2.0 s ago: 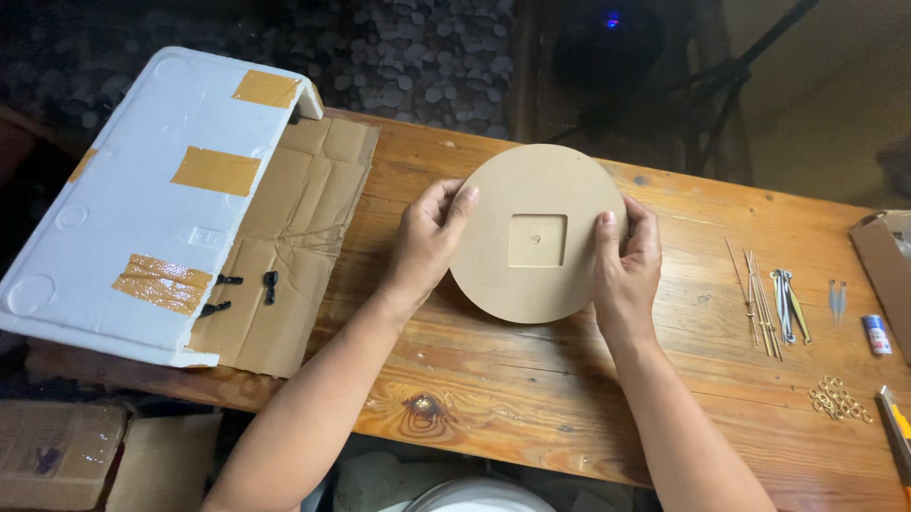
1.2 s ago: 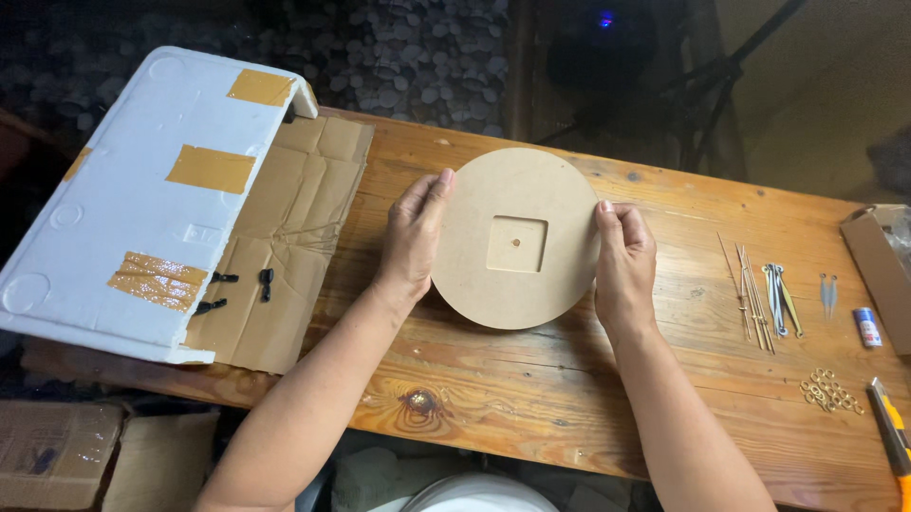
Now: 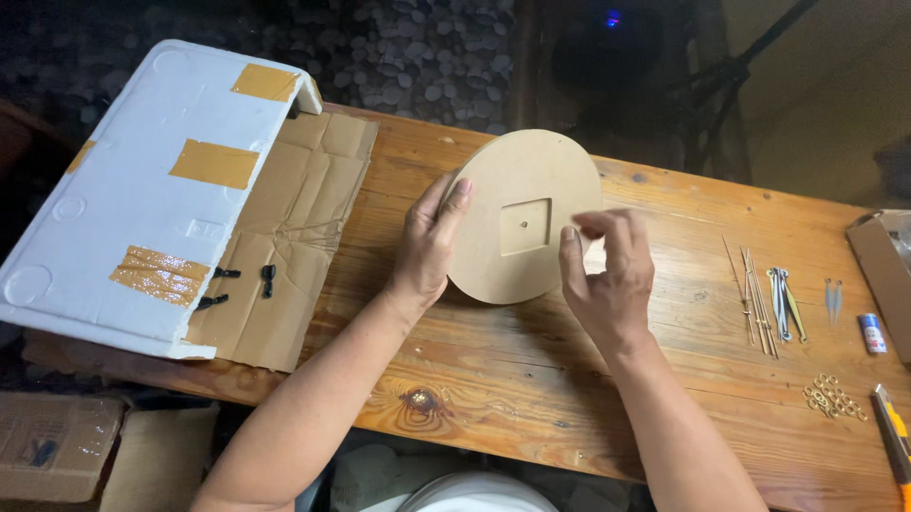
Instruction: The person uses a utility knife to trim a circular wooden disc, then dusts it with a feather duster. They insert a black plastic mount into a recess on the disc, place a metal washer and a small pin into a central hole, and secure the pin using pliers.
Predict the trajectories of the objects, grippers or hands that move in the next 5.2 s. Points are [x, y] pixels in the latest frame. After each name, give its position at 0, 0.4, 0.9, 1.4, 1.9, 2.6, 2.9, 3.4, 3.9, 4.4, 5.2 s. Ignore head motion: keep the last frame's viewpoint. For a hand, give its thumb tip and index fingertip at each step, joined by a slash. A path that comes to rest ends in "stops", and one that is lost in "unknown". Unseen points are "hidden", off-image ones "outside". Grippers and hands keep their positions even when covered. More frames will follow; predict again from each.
round wooden disc: [524, 218] [525, 215] [523, 214] [526, 218] [522, 219] [535, 218] [565, 243] [550, 285] [546, 278] stops
feather duster with green handle: hidden hidden hidden hidden hidden hidden outside outside outside outside [560, 318]
left hand: [476, 170]/[494, 168] [475, 174]/[494, 172] [474, 180]/[494, 179] [479, 184]/[497, 180] [468, 174]/[488, 171] [471, 180]/[474, 182] [496, 241]/[492, 230] [482, 311]/[481, 313] [462, 318]/[482, 309] [483, 320]/[481, 313] [485, 315]/[466, 324]
right hand: [574, 227]/[575, 214] [538, 244]/[526, 236] [537, 243]/[524, 234] [545, 242]/[532, 241] [580, 222]/[625, 177] [625, 206]/[631, 196] [651, 255]/[662, 254] [624, 313]/[608, 305] [745, 290]/[752, 269] unknown

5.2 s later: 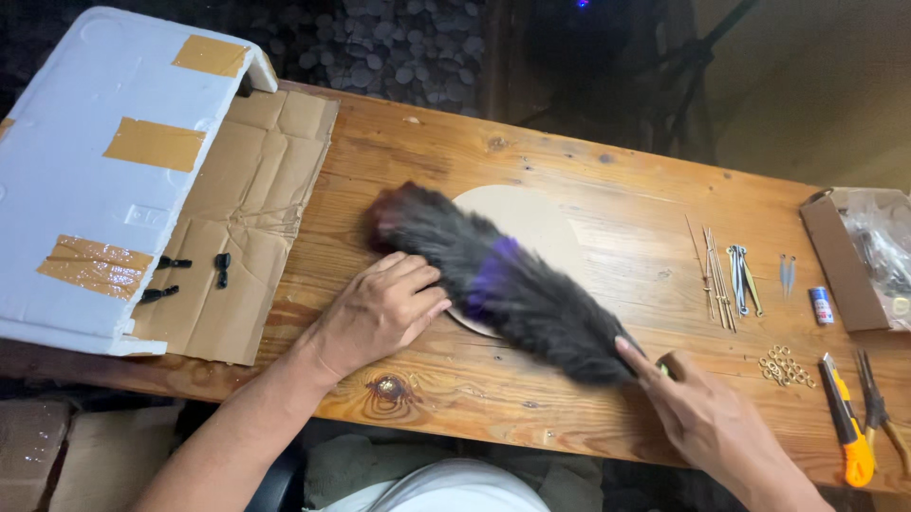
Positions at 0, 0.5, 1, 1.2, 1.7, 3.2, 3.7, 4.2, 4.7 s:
feather duster with green handle: [520, 294] [606, 202] [759, 200] [788, 222] [754, 262] [600, 213] [573, 219] [595, 191] [743, 217]
left hand: [450, 296]/[431, 306] [446, 296]/[443, 294] [447, 297]/[445, 289] [447, 298]/[446, 292] stops
right hand: [654, 397]/[624, 344] [665, 309]/[662, 261] [678, 312]/[668, 326] [658, 335]/[652, 335] [660, 316]/[653, 327] [581, 269]/[569, 273] [553, 283]/[541, 289] [561, 280]/[548, 283] [681, 243]/[678, 263]

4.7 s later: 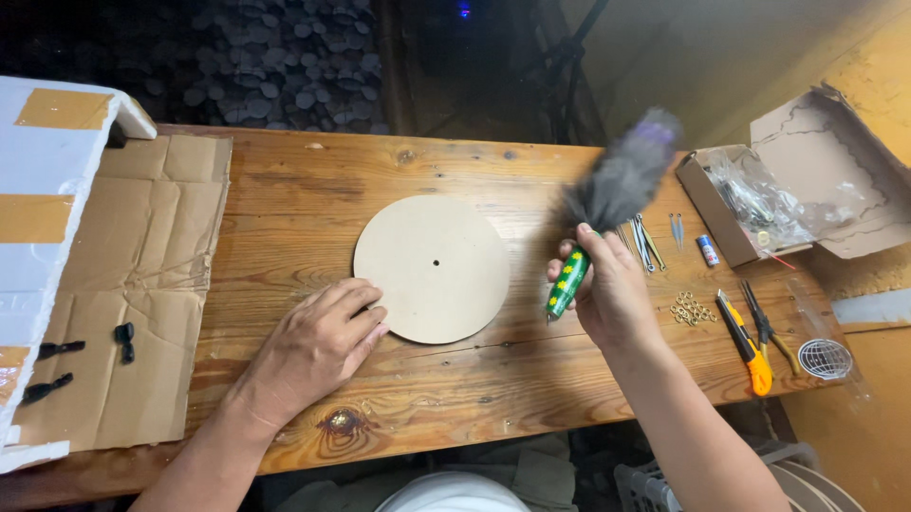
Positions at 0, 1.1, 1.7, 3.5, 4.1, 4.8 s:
feather duster with green handle: [612, 196] [648, 187] [541, 167] hidden hidden hidden
left hand: [380, 327]/[382, 319] [381, 324]/[380, 316] [382, 323]/[379, 318] [362, 315]/[361, 326] [230, 336]/[209, 333] [80, 267]/outside
right hand: [583, 224]/[585, 242] [618, 207]/[613, 221] [564, 240]/[570, 257] [660, 196]/[648, 225] [401, 276]/[389, 251] [194, 213]/[190, 206]

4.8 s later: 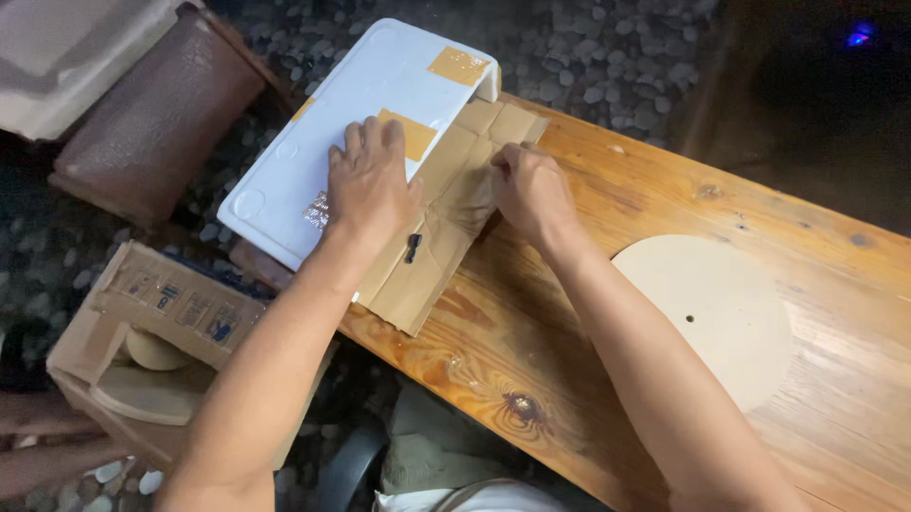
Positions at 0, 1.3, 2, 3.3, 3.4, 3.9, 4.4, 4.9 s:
black square plastic mount: hidden hidden hidden [482, 121] [492, 122] [586, 190] [756, 271] [819, 312]
left hand: [416, 185]/[393, 130] [426, 116]/[422, 88] [423, 113]/[423, 84] [424, 118]/[427, 86] [425, 116]/[428, 87] [433, 122]/[439, 84] [624, 181]/[598, 192] [661, 266]/[628, 249]
right hand: [496, 174]/[495, 167] [431, 121]/[441, 118] [445, 118]/[442, 126] [491, 132]/[502, 126] [502, 131]/[514, 124] [603, 209]/[604, 219] [770, 297]/[764, 283] [827, 335]/[810, 321]

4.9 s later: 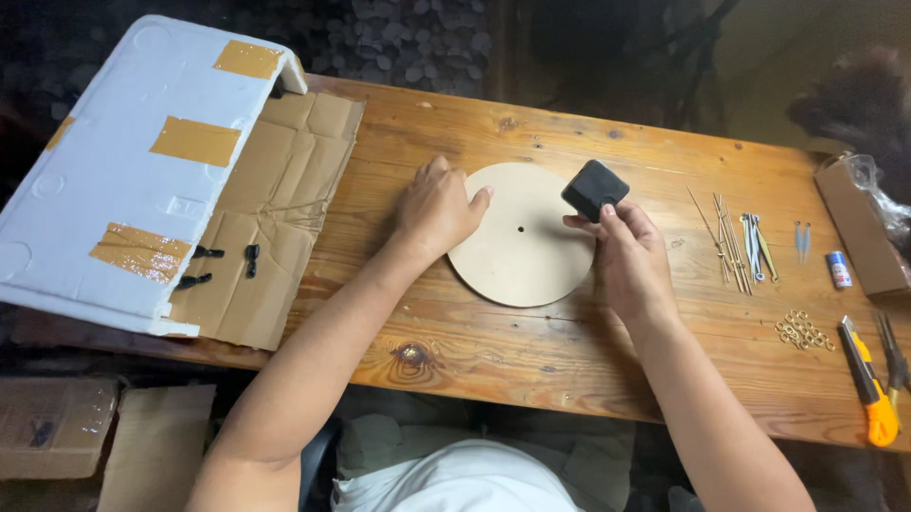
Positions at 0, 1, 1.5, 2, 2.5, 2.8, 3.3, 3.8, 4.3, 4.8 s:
round wooden disc: [521, 235] [563, 225] [577, 234] [529, 171] [530, 177] [527, 171] [530, 169] [528, 172] [523, 170] [518, 159]
black square plastic mount: [595, 191] [677, 171] [664, 175] [698, 172] [634, 178] [600, 192] [586, 197] [576, 216] [570, 212] [548, 187]
left hand: [487, 194]/[460, 190] [467, 219]/[511, 146] [518, 237]/[529, 214] [471, 159]/[480, 156] [484, 146]/[479, 164] [479, 142]/[477, 162] [482, 140]/[479, 163] [486, 146]/[482, 169] [481, 148]/[479, 173] [484, 151]/[480, 183]
right hand: [604, 205]/[593, 199] [692, 199]/[665, 189] [686, 196]/[651, 194] [705, 199]/[700, 202] [658, 202]/[665, 166] [618, 216]/[636, 178] [587, 224]/[616, 173] [574, 249]/[601, 185] [558, 241]/[587, 189] [544, 194]/[564, 183]

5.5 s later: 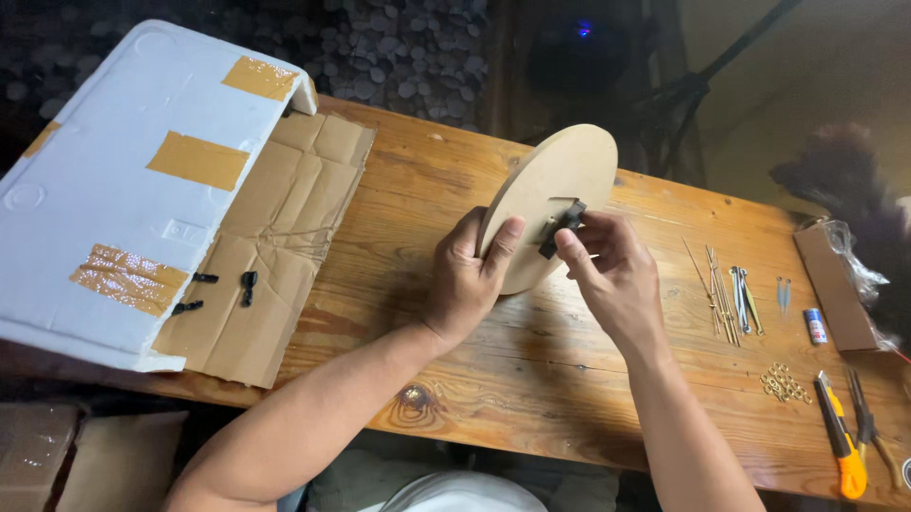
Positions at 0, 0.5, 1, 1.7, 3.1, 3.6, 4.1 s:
round wooden disc: [549, 203] [556, 202] [557, 216] [555, 220] [556, 231] stops
black square plastic mount: [561, 228] [562, 228] [567, 235] [558, 236] [552, 247] stops
left hand: [515, 219]/[502, 239] [526, 230]/[517, 236] [512, 200]/[507, 226] [506, 193]/[504, 211] [543, 241]/[483, 176] [547, 254]/[488, 175] [546, 257]/[487, 180]
right hand: [560, 233]/[581, 218] [556, 236]/[589, 217] [549, 237]/[601, 209] [592, 248]/[657, 196] [566, 260]/[644, 209] [560, 262]/[641, 213] [556, 264]/[638, 222]

